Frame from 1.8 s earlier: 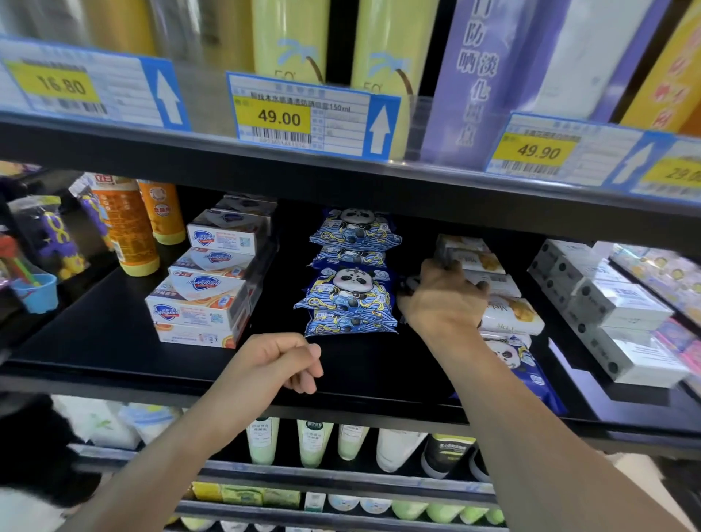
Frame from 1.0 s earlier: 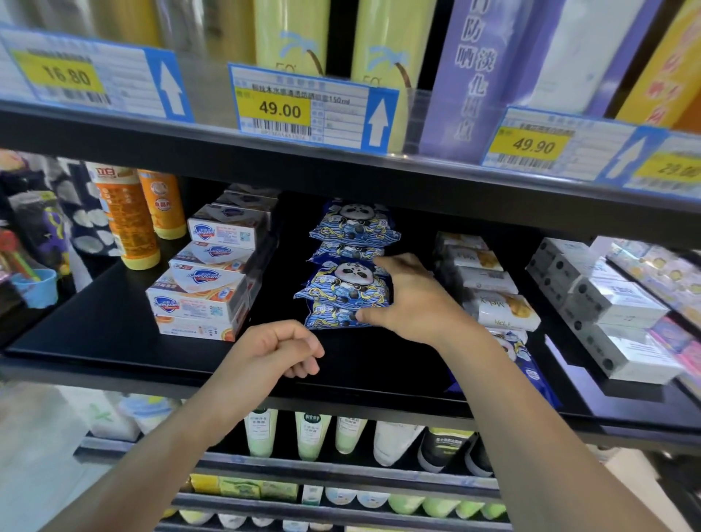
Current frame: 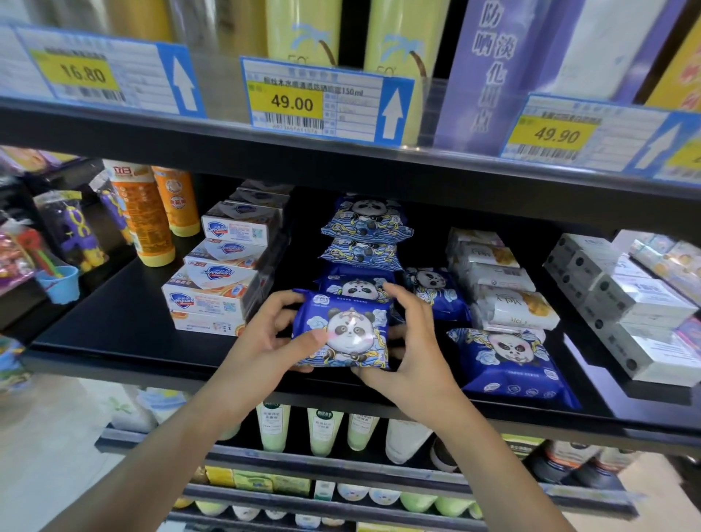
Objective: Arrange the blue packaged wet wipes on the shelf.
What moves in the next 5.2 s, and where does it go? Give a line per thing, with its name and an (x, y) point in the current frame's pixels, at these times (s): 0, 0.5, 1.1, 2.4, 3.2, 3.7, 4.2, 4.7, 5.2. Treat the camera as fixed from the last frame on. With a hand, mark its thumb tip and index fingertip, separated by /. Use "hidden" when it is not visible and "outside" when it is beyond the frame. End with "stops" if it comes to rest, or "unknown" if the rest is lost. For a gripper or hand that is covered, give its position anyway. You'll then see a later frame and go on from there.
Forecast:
blue panda wet wipes pack: (344, 332) (344, 334) (348, 325) (339, 322) (352, 320) (350, 320) (349, 321) (346, 321) (347, 327)
left hand: (323, 335)/(311, 300) (322, 339)/(314, 301) (339, 365)/(299, 269) (327, 355)/(322, 299) (336, 350)/(332, 300) (334, 346)/(327, 310) (336, 333)/(330, 307) (337, 319)/(331, 308) (331, 320)/(335, 315)
right hand: (355, 368)/(378, 286) (358, 369)/(381, 306) (360, 363)/(384, 303) (348, 363)/(376, 290) (363, 348)/(367, 308) (363, 346)/(366, 321) (363, 345)/(363, 316) (354, 349)/(373, 300) (346, 380)/(372, 297)

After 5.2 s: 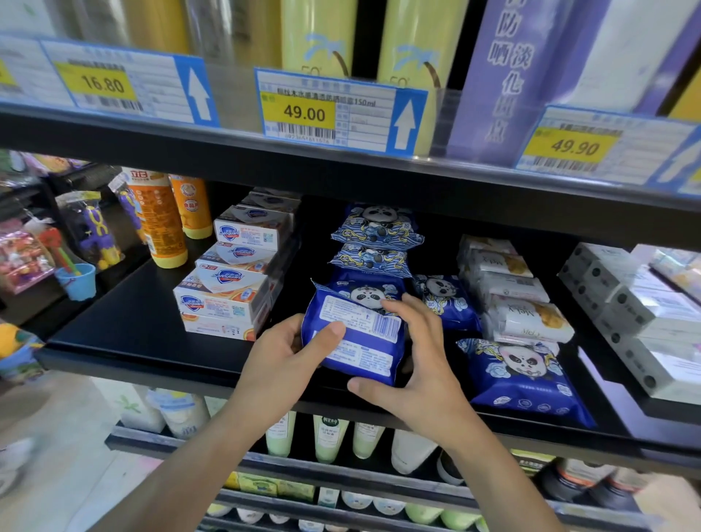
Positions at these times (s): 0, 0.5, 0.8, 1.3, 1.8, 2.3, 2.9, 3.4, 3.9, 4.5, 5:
blue panda wet wipes pack: (354, 335) (363, 333) (360, 342) (360, 346) (359, 350) (362, 350) (352, 334) (350, 334) (351, 344) (458, 266) (439, 266)
left hand: (338, 327)/(342, 322) (337, 331)/(341, 326) (352, 360)/(328, 288) (348, 381)/(340, 300) (351, 378)/(345, 318) (353, 365)/(344, 329) (342, 327)/(337, 320) (341, 319)/(337, 323) (337, 317)/(342, 338) (329, 337)/(343, 344) (331, 343)/(343, 348)
right hand: (352, 388)/(379, 305) (362, 373)/(383, 321) (369, 369)/(378, 337) (377, 350)/(374, 359) (393, 328)/(389, 375) (417, 320)/(386, 367) (375, 350)/(396, 297) (354, 378)/(402, 287) (354, 380)/(358, 311) (434, 276)/(478, 252) (413, 267)/(457, 254)

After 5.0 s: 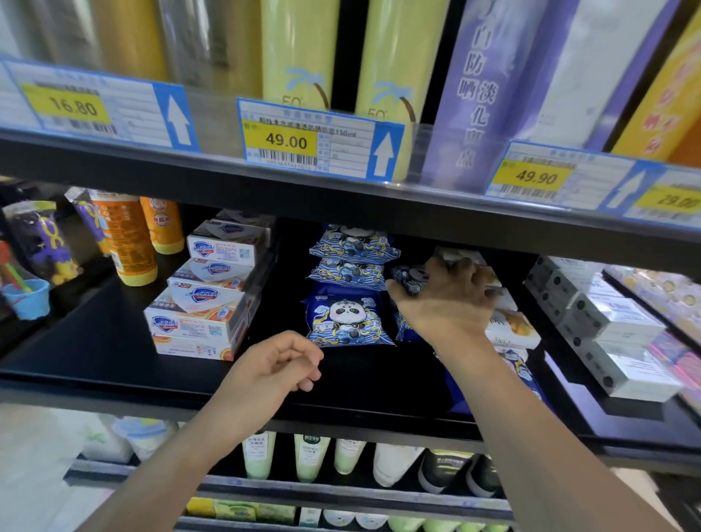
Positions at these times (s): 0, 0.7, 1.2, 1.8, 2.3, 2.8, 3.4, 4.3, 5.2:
blue panda wet wipes pack: (416, 279) (428, 292) stops
blue panda wet wipes pack: (347, 316) (340, 325) (336, 349) (342, 348) (342, 346) (342, 344) (340, 345) (338, 347) (333, 339)
left hand: (312, 359)/(324, 364) (272, 343)/(278, 326) (296, 348)/(297, 321) (320, 365)/(302, 314) (319, 368)/(301, 313) (314, 363)/(302, 311) (320, 377)/(307, 311) (313, 378)/(312, 314) (312, 355)/(310, 320)
right hand: (391, 281)/(432, 267) (318, 358)/(334, 312) (328, 379)/(375, 305) (348, 383)/(361, 318) (352, 378)/(370, 310) (346, 379)/(369, 315) (343, 379)/(366, 318) (347, 364)/(362, 334) (344, 374)/(357, 315)

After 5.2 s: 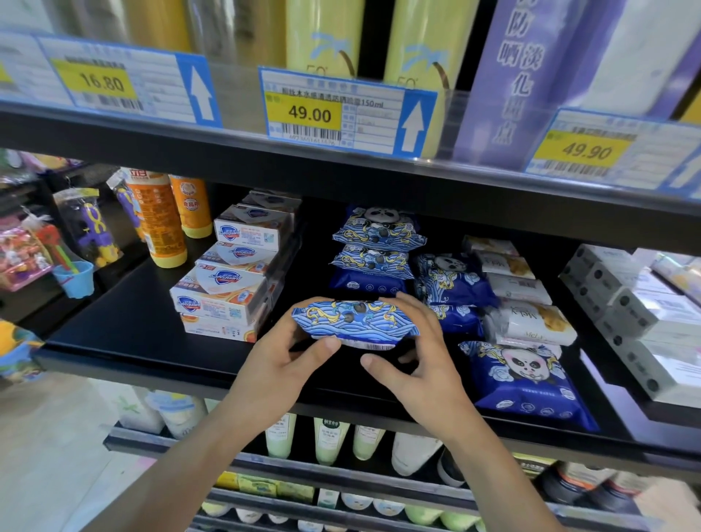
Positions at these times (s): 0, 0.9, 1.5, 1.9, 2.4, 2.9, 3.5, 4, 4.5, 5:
blue panda wet wipes pack: (355, 324) (365, 320) (360, 327) (357, 327) (357, 336) (363, 328) (355, 338) (354, 337) (350, 324) (357, 331)
left hand: (333, 341)/(332, 305) (341, 335)/(334, 306) (342, 341)/(335, 318) (340, 332)/(331, 316) (337, 331)/(336, 322) (349, 361)/(326, 294) (340, 369)/(336, 293) (342, 363)/(338, 306) (341, 345)/(335, 313) (343, 339)/(338, 321)
right hand: (365, 361)/(380, 303) (376, 339)/(379, 318) (371, 347)/(372, 324) (357, 378)/(416, 280) (361, 376)/(386, 306) (370, 365)/(393, 313) (366, 370)/(379, 325) (372, 351)/(378, 327) (378, 338)/(376, 315) (376, 346)/(389, 301)

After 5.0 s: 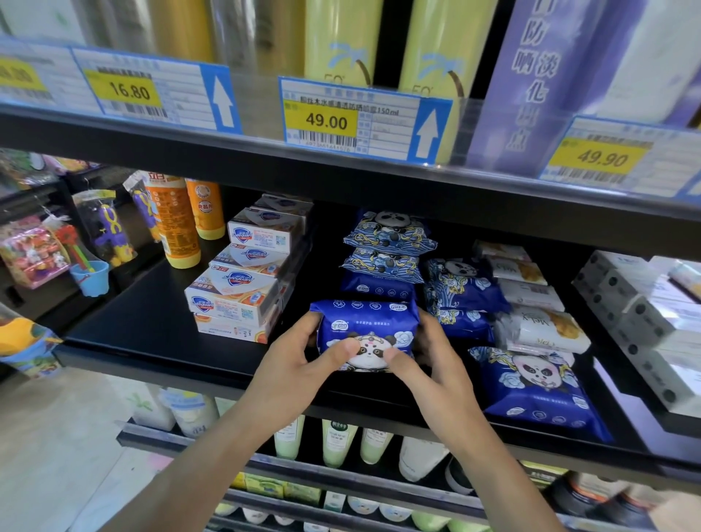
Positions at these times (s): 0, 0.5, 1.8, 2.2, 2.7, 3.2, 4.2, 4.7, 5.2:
blue panda wet wipes pack: (367, 333) (372, 336) (367, 337) (371, 353) (506, 296) (470, 248) (473, 256) stops
blue panda wet wipes pack: (390, 233) (390, 233) (390, 233) (390, 233) (390, 233) (390, 233) (390, 233) (371, 232) (345, 268)
left hand: (353, 341)/(348, 323) (360, 336)/(355, 322) (338, 319)/(348, 318) (338, 321)/(353, 326) (328, 335)/(348, 336) (332, 340)/(347, 340) (331, 341)/(346, 339) (324, 336)/(339, 335) (314, 296)/(318, 296)
right hand: (386, 349)/(399, 305) (392, 348)/(394, 328) (368, 354)/(407, 292) (370, 388)/(358, 318) (491, 296)/(508, 272) (444, 243)/(484, 251) (393, 244)/(416, 237) (385, 252)/(381, 210) (371, 298)/(357, 249)

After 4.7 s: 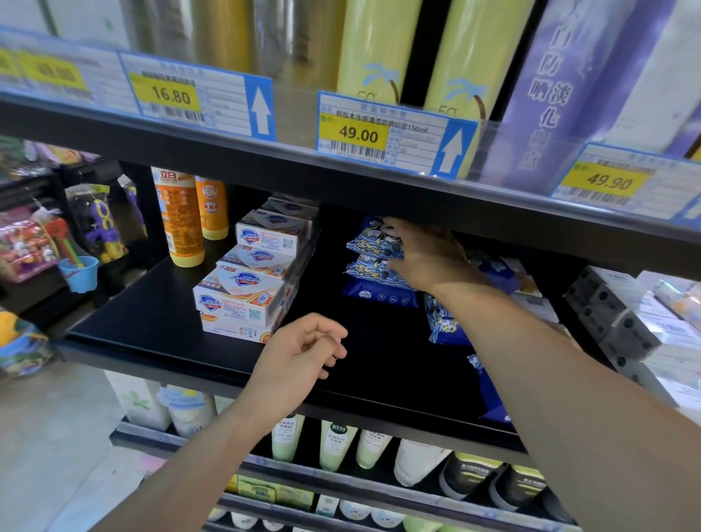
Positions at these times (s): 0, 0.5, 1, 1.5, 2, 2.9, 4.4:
blue panda wet wipes pack: (379, 239) (358, 273) (362, 334) (362, 341) (368, 339) (371, 344) (366, 339)
left hand: (329, 339)/(344, 338) (324, 299)/(326, 299) (334, 341)/(331, 312) (332, 347)/(335, 316) (338, 337)/(341, 313) (350, 377)/(352, 299) (354, 348)/(351, 328)
right hand: (389, 259)/(386, 218) (376, 303)/(365, 255) (366, 376)/(411, 292) (369, 381)/(391, 319) (374, 372)/(398, 312) (393, 353)/(392, 328) (373, 377)/(390, 318)

